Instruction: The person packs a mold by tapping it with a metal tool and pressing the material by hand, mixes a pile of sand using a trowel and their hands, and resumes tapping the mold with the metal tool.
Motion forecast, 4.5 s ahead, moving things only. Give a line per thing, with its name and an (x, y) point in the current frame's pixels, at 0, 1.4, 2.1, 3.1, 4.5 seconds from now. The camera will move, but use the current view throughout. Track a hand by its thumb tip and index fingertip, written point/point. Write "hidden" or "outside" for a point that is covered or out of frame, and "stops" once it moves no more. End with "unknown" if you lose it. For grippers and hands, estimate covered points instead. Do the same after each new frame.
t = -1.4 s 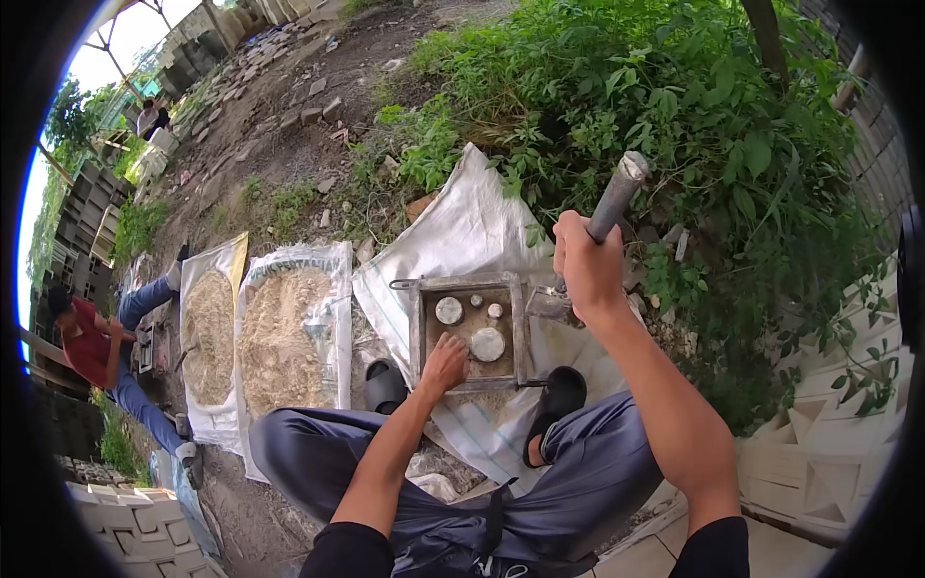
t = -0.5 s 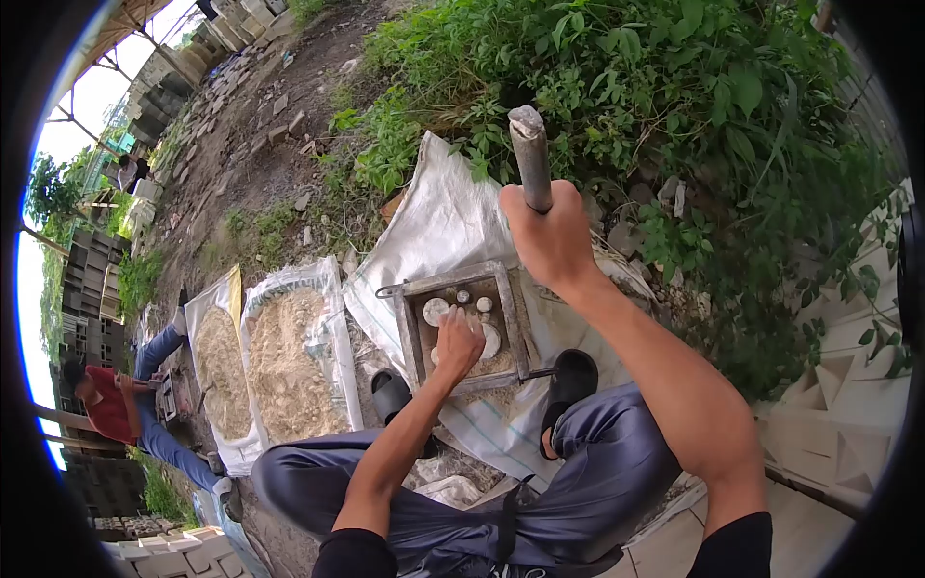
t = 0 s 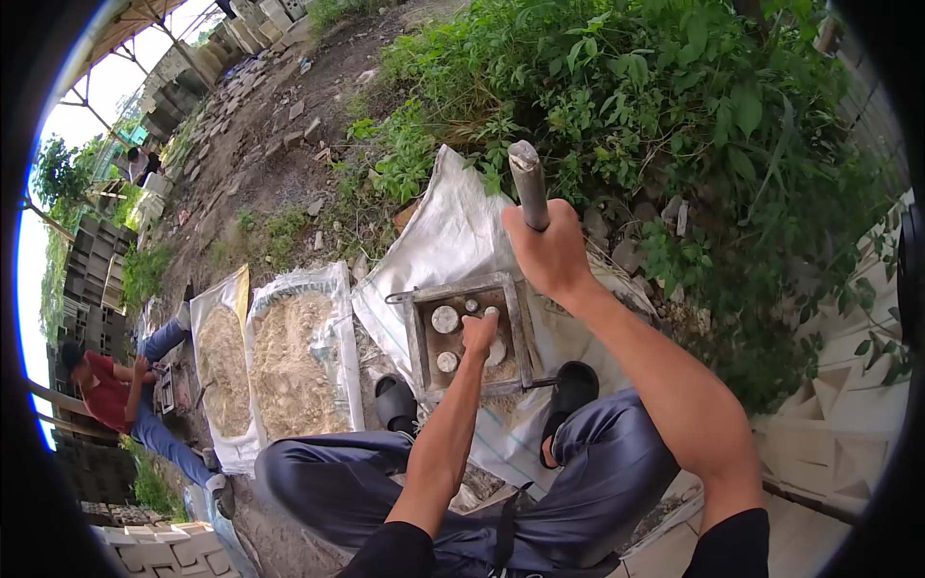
left hand: (490, 314)/(470, 320) (463, 299)/(447, 310) (491, 332)/(484, 314) (462, 348)/(449, 345) (488, 325)/(480, 325)
right hand: (507, 212)/(529, 250) (514, 215)/(535, 246) (517, 214)/(535, 245) (508, 225)/(530, 253) (525, 224)/(547, 250)

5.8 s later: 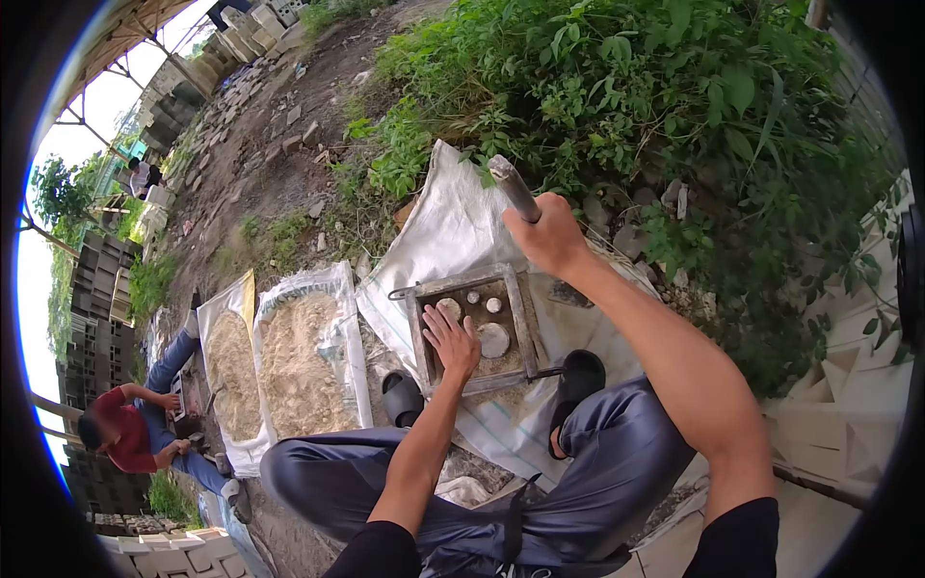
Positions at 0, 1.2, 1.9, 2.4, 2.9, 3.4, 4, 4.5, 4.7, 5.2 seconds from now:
metal tamping rod: (529, 212) (526, 213) (526, 215) (529, 215) (518, 224) (516, 223) (517, 233) (506, 240) stops
left hand: (467, 319)/(437, 306) (465, 344)/(447, 341) (511, 365)/(492, 370) (503, 380)/(508, 370) (498, 345)/(501, 334) (501, 390)/(512, 369) (492, 392)/(477, 376) (464, 399)/(451, 388) (470, 381)/(442, 377) (439, 357)/(430, 330)
right hand: (506, 216)/(529, 237) (502, 215)/(525, 237) (503, 219)/(525, 242) (507, 219)/(528, 240) (501, 225)/(526, 243) (496, 230)/(519, 247) (499, 239)/(530, 253) (483, 251)/(510, 264) (485, 253)/(511, 263) (492, 250)/(520, 264)

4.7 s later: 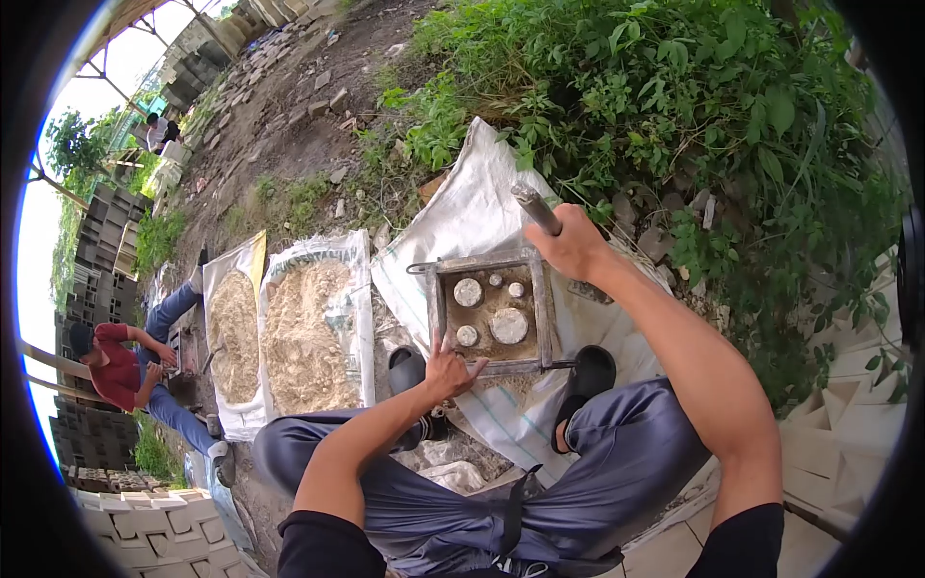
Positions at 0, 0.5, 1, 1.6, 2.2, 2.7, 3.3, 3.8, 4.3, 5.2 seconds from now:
metal tamping rod: (551, 225) (556, 225) (547, 226) (543, 229) (552, 226) (565, 204) (563, 211) (512, 223) (507, 223) (474, 238)
left hand: (483, 364)/(454, 358) (453, 336)/(447, 308) (455, 348)/(449, 319) (478, 280)/(463, 277) (524, 291)/(522, 286) (517, 320)/(503, 288) (469, 317)/(453, 291) (464, 325)/(432, 296) (468, 327)/(455, 298) (464, 321)/(452, 293)
right hand: (526, 234)/(549, 248) (534, 232)/(559, 250) (525, 230)/(551, 247) (520, 234)/(545, 250) (532, 229)/(560, 240) (537, 209)/(558, 233) (535, 213)/(547, 240) (489, 217)/(499, 237) (500, 203)/(507, 231) (481, 215)/(485, 234)

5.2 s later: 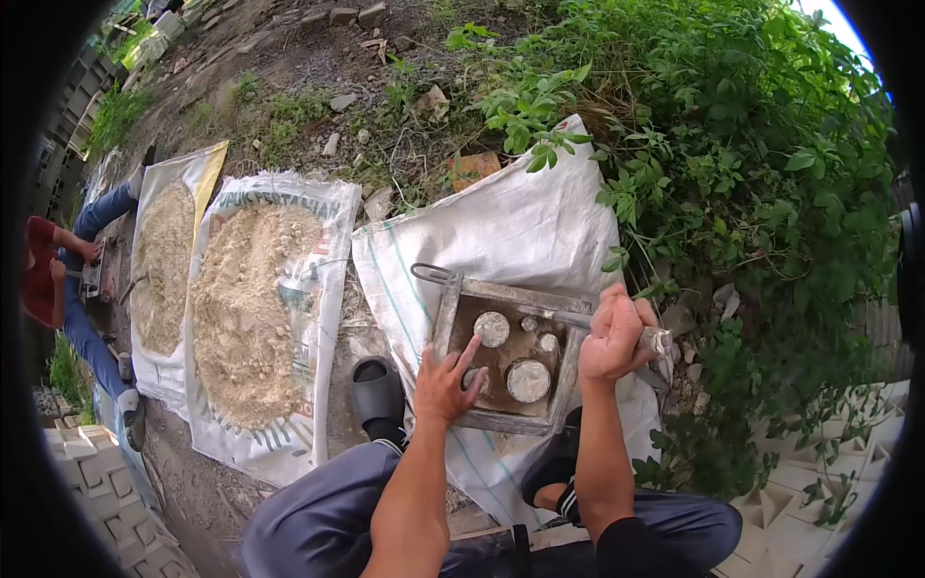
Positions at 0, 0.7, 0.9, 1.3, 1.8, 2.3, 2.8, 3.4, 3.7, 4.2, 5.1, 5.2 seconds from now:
metal tamping rod: (593, 324) (564, 322) (576, 326) (550, 309) (545, 319) (532, 316) (567, 326) (610, 320) (623, 340) (606, 330) (591, 334) (606, 343)
right hand: (619, 301)/(608, 323) (557, 295)/(552, 312) (573, 297)/(565, 321) (553, 283)/(551, 308) (557, 296)/(549, 314) (512, 283)/(509, 307) (556, 302)/(560, 323) (606, 303)/(604, 327) (614, 321)/(609, 344) (598, 308)/(593, 324) (576, 310)/(573, 325) (590, 315)/(590, 330)

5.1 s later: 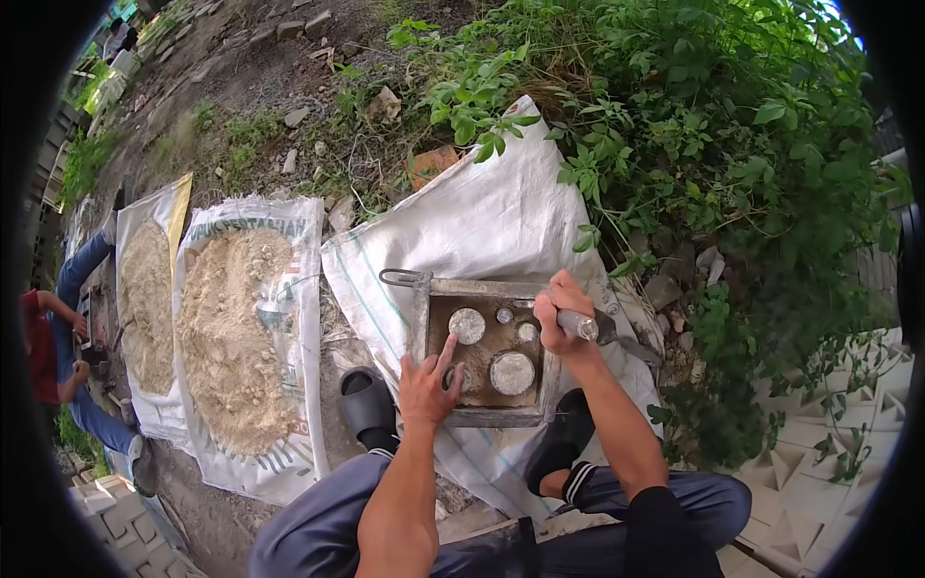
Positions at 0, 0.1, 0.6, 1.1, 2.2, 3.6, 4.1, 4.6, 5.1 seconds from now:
metal tamping rod: (564, 319) (579, 328) (584, 311) (568, 312) (567, 314) (589, 314) (584, 311) (595, 323) (580, 311)
right hand: (545, 297)/(545, 312) (558, 301)/(561, 316) (569, 287)/(573, 312) (551, 290)/(555, 312) (627, 323)/(586, 337) (661, 325)/(613, 339) (643, 317)/(599, 328) (686, 344)/(632, 348) (645, 320)/(605, 333)

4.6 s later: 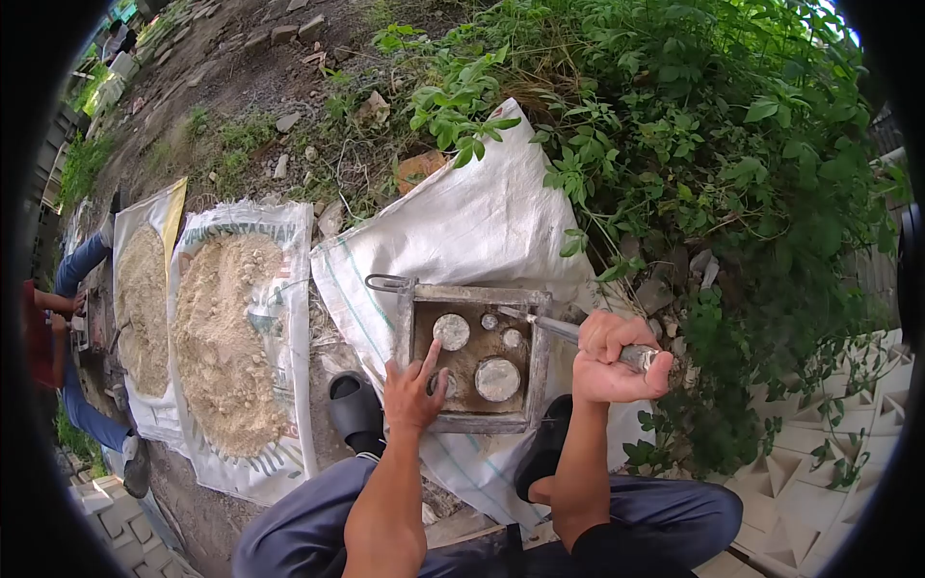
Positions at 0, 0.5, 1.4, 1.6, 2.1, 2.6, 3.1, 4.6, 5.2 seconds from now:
metal tamping rod: (572, 332) (555, 321) (563, 321) (558, 327) (553, 323) (526, 317) (463, 313) (458, 328) (543, 323)
right hand: (667, 356)/(611, 359) (621, 331)/(583, 342) (595, 322)/(573, 340) (577, 324)/(554, 335) (622, 319)/(580, 341) (564, 304)/(534, 328) (490, 294)/(487, 318) (499, 339)/(480, 344) (605, 331)/(566, 344)

